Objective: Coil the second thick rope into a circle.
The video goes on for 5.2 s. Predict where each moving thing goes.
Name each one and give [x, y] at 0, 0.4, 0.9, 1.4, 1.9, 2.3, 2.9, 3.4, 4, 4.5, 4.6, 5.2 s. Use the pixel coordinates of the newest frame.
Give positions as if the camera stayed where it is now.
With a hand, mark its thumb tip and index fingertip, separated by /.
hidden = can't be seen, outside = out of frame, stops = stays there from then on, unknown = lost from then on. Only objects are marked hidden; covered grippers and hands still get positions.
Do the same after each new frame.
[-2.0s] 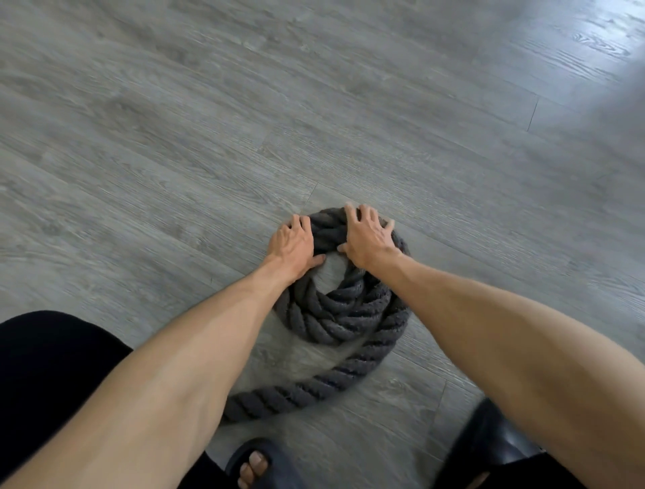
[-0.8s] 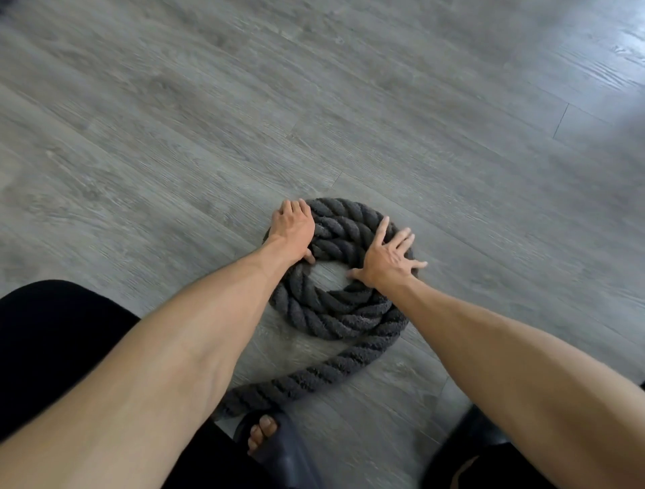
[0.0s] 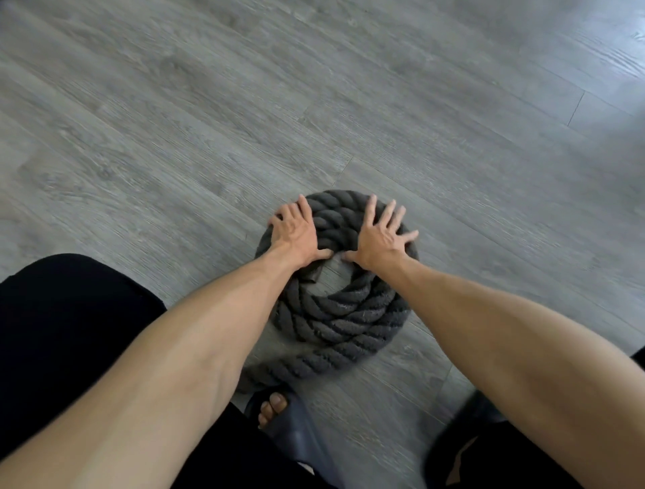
thick dark gray rope: [335, 275] [333, 263] [319, 271] [314, 252] [309, 219] [309, 225] [308, 251] [302, 251] [304, 249] [281, 240] [279, 230] [280, 211]
left hand: [333, 252]/[295, 196] [323, 249]/[264, 201] [318, 244]/[303, 183] [301, 224]/[263, 176] [283, 209]/[225, 203] [304, 207]/[272, 150] [296, 216]/[259, 166] [291, 225]/[270, 158] [302, 203]/[282, 147] [254, 202]/[208, 163] [245, 195]/[192, 164] [266, 168]/[235, 117]
right hand: [342, 259]/[376, 198] [349, 259]/[393, 213] [327, 255]/[341, 192] [331, 240]/[341, 180] [337, 209]/[394, 184] [340, 213]/[374, 172] [337, 237]/[393, 202] [327, 215]/[346, 162] [343, 239]/[389, 209] [308, 195]/[326, 149] [298, 178]/[322, 135] [293, 205]/[339, 166]

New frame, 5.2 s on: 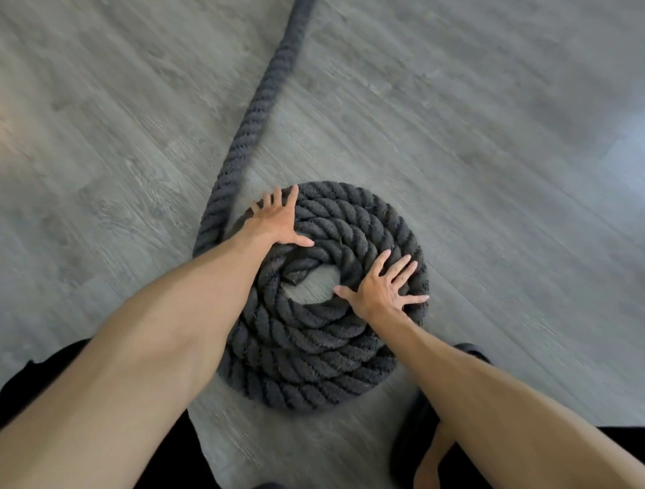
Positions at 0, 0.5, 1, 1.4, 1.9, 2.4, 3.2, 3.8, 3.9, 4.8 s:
thick dark gray rope: [317, 289] [353, 229] [375, 184] [377, 164] [374, 158] [360, 107] [377, 57] [397, 27] [401, 21] outside
left hand: [313, 243]/[292, 185] [323, 197]/[281, 165] [339, 175]/[291, 158] [349, 116]/[318, 92] [374, 100]/[358, 66] [341, 64]/[322, 31] [355, 15]/outside [366, 4]/outside outside outside
right hand: [332, 287]/[388, 254] [376, 211]/[387, 158] [385, 163]/[412, 117] [383, 138]/[402, 94] [392, 144]/[428, 118] [376, 94]/[391, 55] [400, 50]/[437, 25] [414, 9]/outside [415, 1]/outside outside

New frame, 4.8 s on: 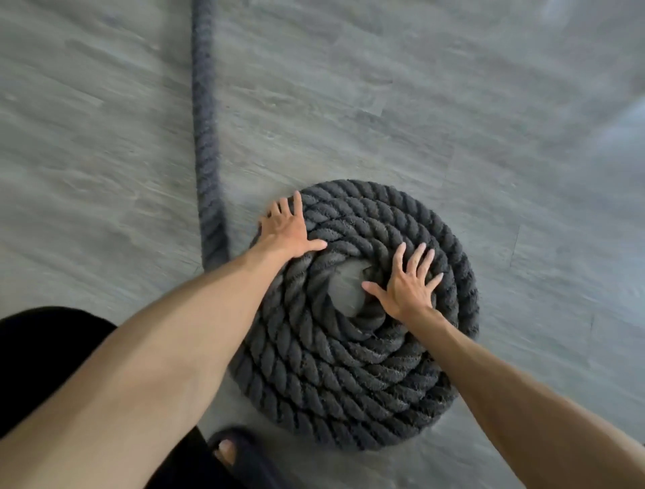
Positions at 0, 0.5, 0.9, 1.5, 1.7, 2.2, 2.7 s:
thick dark gray rope: [353, 302] [343, 234] [338, 188] [342, 176] [334, 155] [316, 94] [327, 76]
left hand: [326, 245]/[293, 193] [300, 200]/[254, 177] [287, 173]/[233, 170] [317, 143]/[288, 87] [306, 124]/[265, 73] [284, 75]/[228, 51] [292, 50]/[246, 22]
right hand: [360, 281]/[402, 246] [352, 210]/[359, 161] [332, 161]/[324, 116] [348, 162]/[390, 141] [343, 140]/[375, 111] [330, 83]/[366, 57] [344, 74]/[376, 53]

